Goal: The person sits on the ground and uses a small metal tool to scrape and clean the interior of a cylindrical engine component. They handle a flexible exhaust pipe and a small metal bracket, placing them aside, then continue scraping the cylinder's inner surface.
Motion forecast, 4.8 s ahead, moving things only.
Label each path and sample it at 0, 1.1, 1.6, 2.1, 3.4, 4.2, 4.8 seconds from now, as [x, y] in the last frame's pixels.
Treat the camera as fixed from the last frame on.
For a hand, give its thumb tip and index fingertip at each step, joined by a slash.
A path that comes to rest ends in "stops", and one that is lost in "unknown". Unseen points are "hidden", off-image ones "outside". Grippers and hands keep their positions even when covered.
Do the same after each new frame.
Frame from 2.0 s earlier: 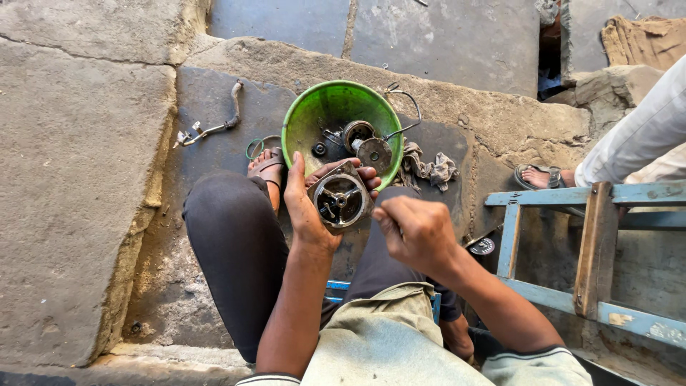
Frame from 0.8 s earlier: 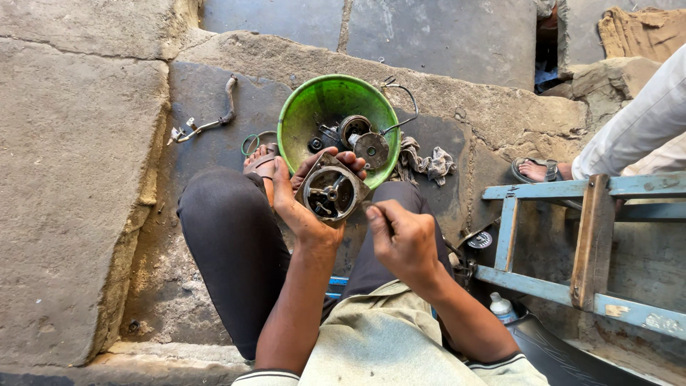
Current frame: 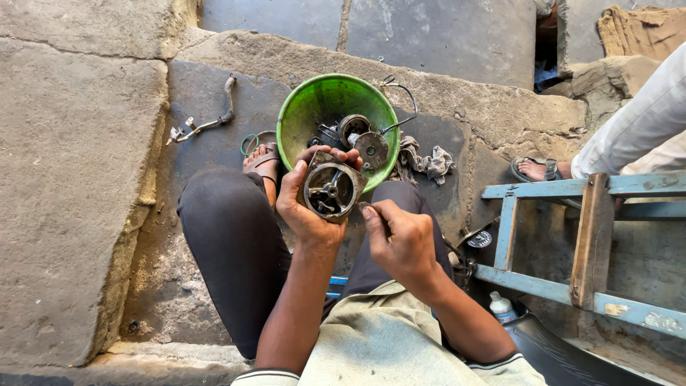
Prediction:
finned metal engine cover: [331, 188] [336, 191] [342, 194] [360, 183] [348, 189] [343, 192] [342, 195]
small flat metal scraper blade: [363, 205] [360, 215] [378, 215] [397, 189] [377, 207] [369, 214] [371, 205]
left hand: [297, 163]/[322, 148] [307, 181]/[315, 164] [304, 168]/[320, 151] [294, 155]/[356, 135] [309, 161]/[330, 155] [300, 183]/[315, 184] [300, 192]/[314, 197]
right hand: [364, 212]/[369, 215] [364, 221]/[365, 223] [380, 220]/[370, 228] [402, 194]/[389, 198] [382, 211]/[384, 209] [374, 216]/[375, 215] [379, 208]/[377, 211]

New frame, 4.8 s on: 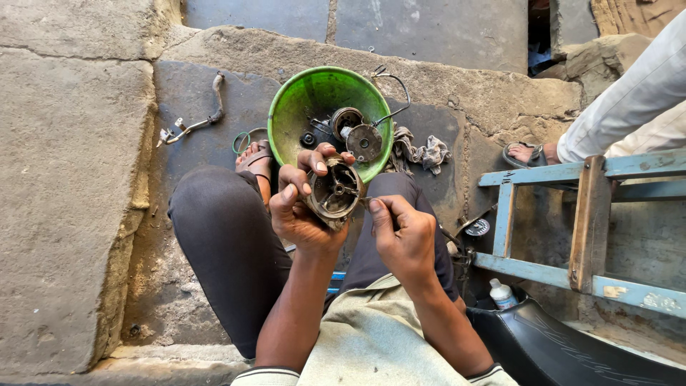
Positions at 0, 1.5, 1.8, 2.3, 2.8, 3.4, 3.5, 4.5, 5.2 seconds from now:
finned metal engine cover: [334, 191] [333, 191] [327, 190] [321, 190] [319, 189] [323, 189] [324, 190] [325, 190] [366, 174]
small flat metal scraper blade: [366, 199] [353, 218] [351, 218] [350, 214] [345, 218] [346, 222] [344, 225] [345, 225] [386, 193]
left hand: [291, 189]/[306, 195] [301, 202]/[324, 176] [300, 210]/[319, 183] [301, 213]/[316, 185] [300, 212]/[314, 185] [298, 209]/[298, 160] [292, 207]/[296, 157] [290, 208]/[303, 163] [334, 154]/[345, 170]
right hand: [373, 202]/[371, 205] [355, 220]/[361, 219] [354, 223]/[356, 220] [353, 225]/[362, 211] [348, 229]/[357, 212] [349, 233]/[360, 217] [347, 235]/[358, 219] [348, 235]/[359, 220] [394, 179]/[393, 181]

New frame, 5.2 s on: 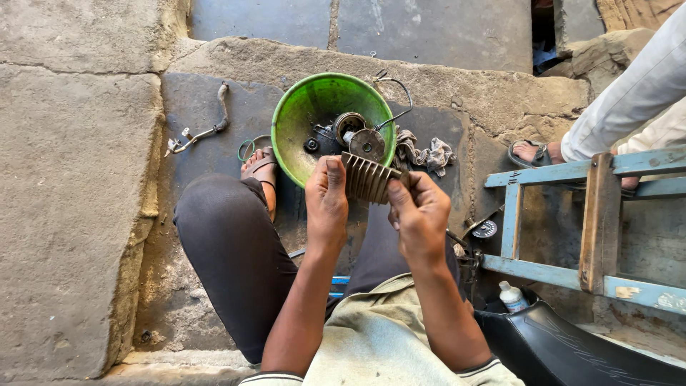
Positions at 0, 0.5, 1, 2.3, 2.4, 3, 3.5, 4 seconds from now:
finned metal engine cover: [368, 178] [353, 186] [351, 190] [315, 193] [316, 196] [339, 196] [360, 173] hidden
small flat metal scraper blade: [387, 197] [414, 174] [385, 188] hidden hidden hidden hidden [419, 174]
dirty gray cloth rag: [426, 153] [426, 153] [426, 153] [426, 153] [426, 153] [423, 142] [448, 160] [341, 181]
left hand: [335, 159]/[346, 175] [288, 164]/[340, 134] [289, 167]/[343, 140] [290, 177]/[308, 157] [292, 181]/[308, 163] [309, 179]/[327, 186] [325, 161]/[359, 141] [312, 170]/[341, 154]
right hand: [395, 182]/[394, 184] [418, 181]/[407, 185] [390, 191]/[392, 185] [431, 188]/[442, 185] [419, 174]/[451, 164] [430, 128]/[428, 119] [462, 170]/[468, 147] [346, 216]/[328, 202]

